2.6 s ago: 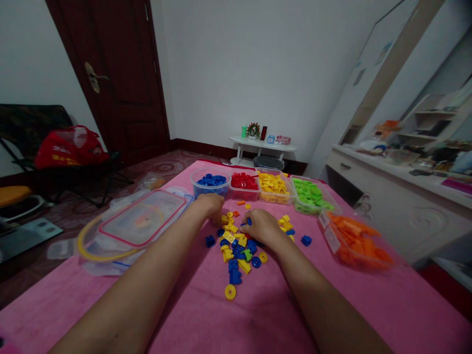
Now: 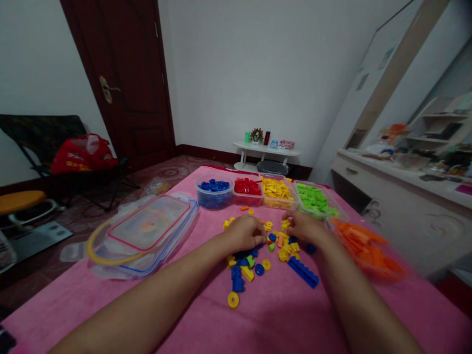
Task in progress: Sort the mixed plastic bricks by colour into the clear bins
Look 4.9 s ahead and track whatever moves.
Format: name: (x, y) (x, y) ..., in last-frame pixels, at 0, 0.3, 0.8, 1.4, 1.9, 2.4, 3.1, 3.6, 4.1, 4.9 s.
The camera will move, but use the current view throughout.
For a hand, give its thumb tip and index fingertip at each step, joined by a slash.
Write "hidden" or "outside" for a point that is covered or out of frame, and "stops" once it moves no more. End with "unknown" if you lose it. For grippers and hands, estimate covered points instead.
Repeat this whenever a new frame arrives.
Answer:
handful of yellow bricks: hidden hidden hidden hidden (269, 203) (270, 207) (255, 218) (292, 193) hidden hidden
left hand: (264, 238)/(265, 241) (243, 212)/(244, 212) (237, 226)/(237, 218) (228, 228)/(235, 227) (232, 228)/(233, 228) (236, 217)/(235, 218) (257, 207)/(261, 203) (240, 212)/(244, 210) (238, 216)/(243, 215) (240, 215)/(243, 215)

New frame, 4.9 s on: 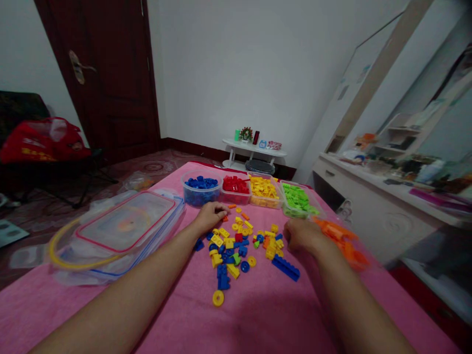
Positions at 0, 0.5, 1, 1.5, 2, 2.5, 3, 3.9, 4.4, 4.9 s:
long blue brick: (285, 267) (285, 267) (285, 267) (285, 267) (285, 267) (284, 264) (250, 232) hidden hidden hidden
left hand: (228, 213)/(231, 214) (228, 214)/(231, 214) (228, 214)/(231, 214) (237, 219)/(242, 219) (239, 253)/(248, 255) (249, 220)/(251, 216) (253, 207)/(265, 224) (234, 189)/(236, 188) (234, 231)/(241, 230) (241, 222)/(245, 221)
right hand: (296, 248)/(291, 241) (278, 230)/(272, 223) (262, 229)/(258, 223) (279, 256)/(281, 246) (282, 252)/(281, 249) (284, 257)/(281, 254) (252, 217)/(249, 210) (260, 222)/(253, 220) (249, 234)/(243, 230) (250, 232)/(243, 225)

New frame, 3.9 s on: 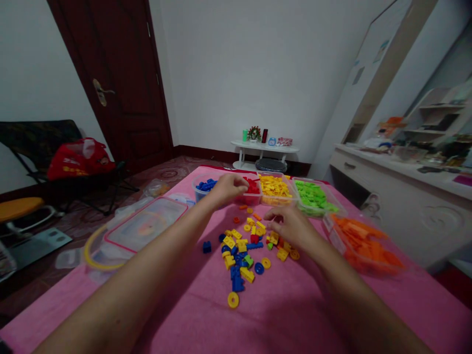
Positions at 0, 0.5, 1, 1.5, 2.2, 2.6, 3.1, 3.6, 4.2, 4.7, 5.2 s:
handful of yellow bricks: hidden hidden hidden hidden hidden hidden (277, 206) (279, 218) hidden hidden hidden
left hand: (242, 190)/(245, 188) (246, 232)/(253, 231) (252, 223)/(257, 222) (251, 223)/(253, 221) (246, 232)/(256, 229) (250, 236)/(257, 233) (260, 202)/(259, 197) (276, 216)/(279, 203) (247, 213)/(250, 211) (247, 216)/(250, 215) (243, 213)/(249, 208)
right hand: (272, 222)/(264, 220) (262, 235)/(255, 231) (263, 233)/(255, 226) (265, 235)/(261, 229) (268, 233)/(256, 230) (264, 238)/(261, 237) (280, 201)/(281, 201) (277, 204)/(268, 208) unknown

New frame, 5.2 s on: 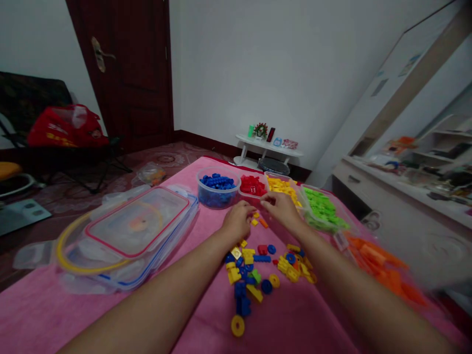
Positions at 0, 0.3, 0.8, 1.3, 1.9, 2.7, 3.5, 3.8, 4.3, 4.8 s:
red square brick: (263, 250) (263, 250) (263, 250) (263, 250) (263, 250) (263, 250) (263, 250) (263, 250) (282, 224) hidden
left hand: (250, 217)/(257, 212) (252, 221)/(258, 218) (250, 221)/(253, 217) (266, 226)/(267, 225) (294, 217)/(290, 214) (289, 218)/(287, 217) (284, 226)/(285, 225) (284, 219)/(289, 218) (256, 224)/(256, 223) (254, 222)/(252, 224)
right hand: (264, 202)/(259, 201) (267, 229)/(260, 224) (306, 267)/(299, 259) (302, 263)/(292, 252) (294, 213)/(289, 217) (364, 225)/(371, 238) (291, 223)/(290, 225) (288, 212)/(282, 222) (285, 220)/(286, 228) unknown

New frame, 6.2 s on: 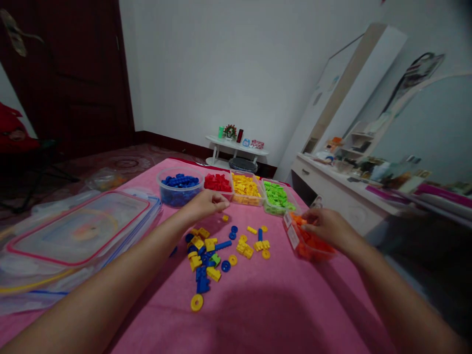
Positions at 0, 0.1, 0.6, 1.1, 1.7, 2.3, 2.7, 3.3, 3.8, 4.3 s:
handful of yellow bricks: hidden hidden hidden (244, 234) (247, 207) (259, 201) hidden hidden hidden hidden
left hand: (232, 207)/(227, 214) (226, 209)/(224, 213) (225, 226)/(233, 216) (225, 222)/(228, 221) (247, 202)/(245, 200) (227, 202)/(228, 206) (218, 205)/(220, 208) (214, 209)/(213, 214) stops
right hand: (302, 222)/(299, 220) (293, 225)/(290, 224) (255, 230)/(252, 226) (251, 236)/(243, 233) (247, 207)/(244, 205) (260, 185)/(253, 191) (266, 163)/(252, 170) (203, 238)/(189, 234) (220, 232)/(211, 230) (220, 267)/(215, 257)

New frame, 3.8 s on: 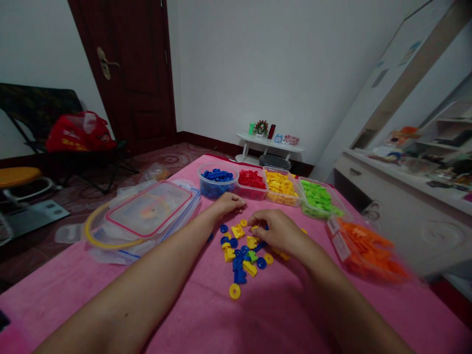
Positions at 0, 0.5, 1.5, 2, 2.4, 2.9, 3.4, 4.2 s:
left hand: (249, 205)/(247, 208) (248, 205)/(247, 207) (264, 187)/(264, 191) (254, 193)/(254, 198) (250, 215)/(250, 214) (254, 248)/(257, 233) (260, 235)/(260, 231) (276, 238)/(274, 240)
right hand: (256, 229)/(247, 225) (256, 263)/(251, 253) (194, 275)/(199, 243) (249, 226)/(246, 220) (297, 221)/(294, 217) (279, 226)/(272, 221) (276, 229)/(268, 220) (277, 230)/(272, 224)

